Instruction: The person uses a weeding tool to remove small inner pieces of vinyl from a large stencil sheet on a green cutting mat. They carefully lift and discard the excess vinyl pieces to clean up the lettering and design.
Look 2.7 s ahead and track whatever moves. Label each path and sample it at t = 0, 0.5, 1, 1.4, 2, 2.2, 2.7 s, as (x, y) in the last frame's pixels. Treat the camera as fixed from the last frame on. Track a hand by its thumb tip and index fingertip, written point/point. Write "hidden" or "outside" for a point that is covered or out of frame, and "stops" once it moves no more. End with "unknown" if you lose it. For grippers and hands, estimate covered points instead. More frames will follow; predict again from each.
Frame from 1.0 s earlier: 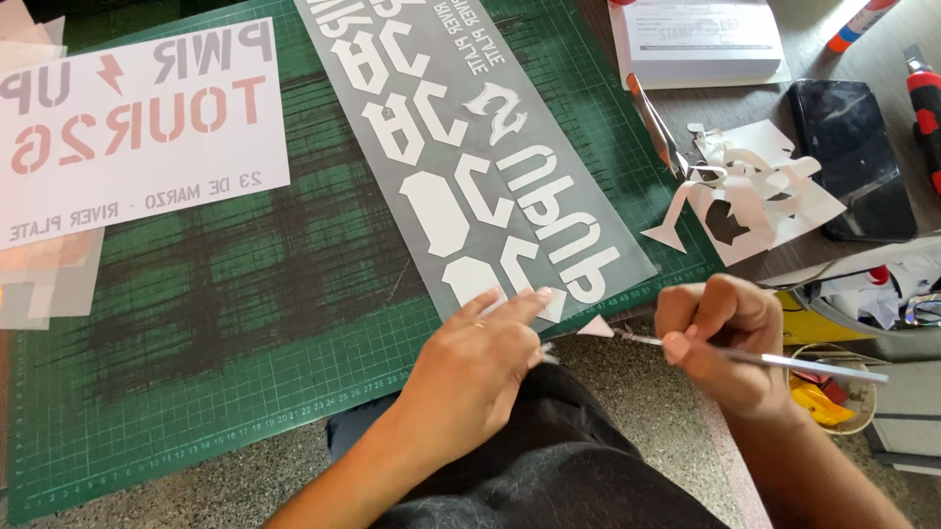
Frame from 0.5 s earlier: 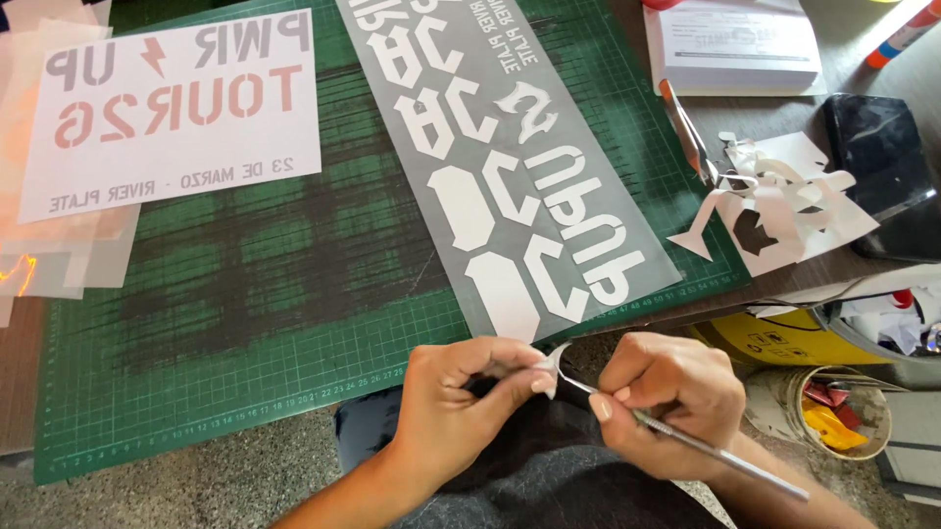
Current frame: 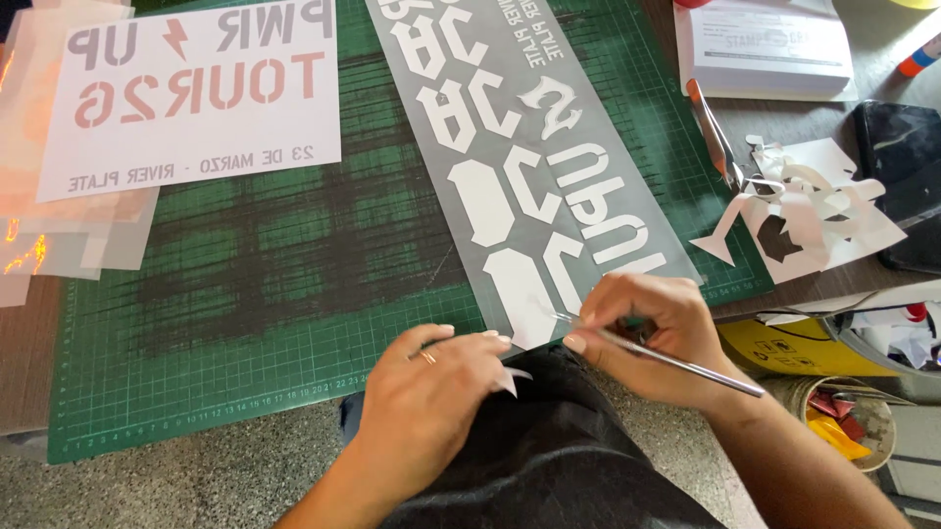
metal weeding tool: (659, 354) (645, 375) (651, 295) (682, 161) (580, 252) (577, 260) (602, 208)
small pointed white vinyl scrap: (510, 381) (530, 405) (535, 408) (530, 390) (494, 306) hidden hidden
white vinyl letter-center piece: (519, 295) (519, 295) (518, 293) (560, 125) (489, 188) (486, 190) (493, 207)
left hand: (491, 373)/(500, 372) (525, 395)/(510, 393) (517, 389)/(512, 390) (506, 376)/(502, 384) (472, 296)/(472, 301) (479, 294)/(476, 295) (487, 289)/(482, 289)
right hand: (567, 338)/(597, 335) (561, 347)/(606, 354) (576, 301)/(604, 309) (595, 138)/(625, 148) (512, 237)/(540, 244) (511, 243)/(544, 247) (527, 216)/(556, 217)

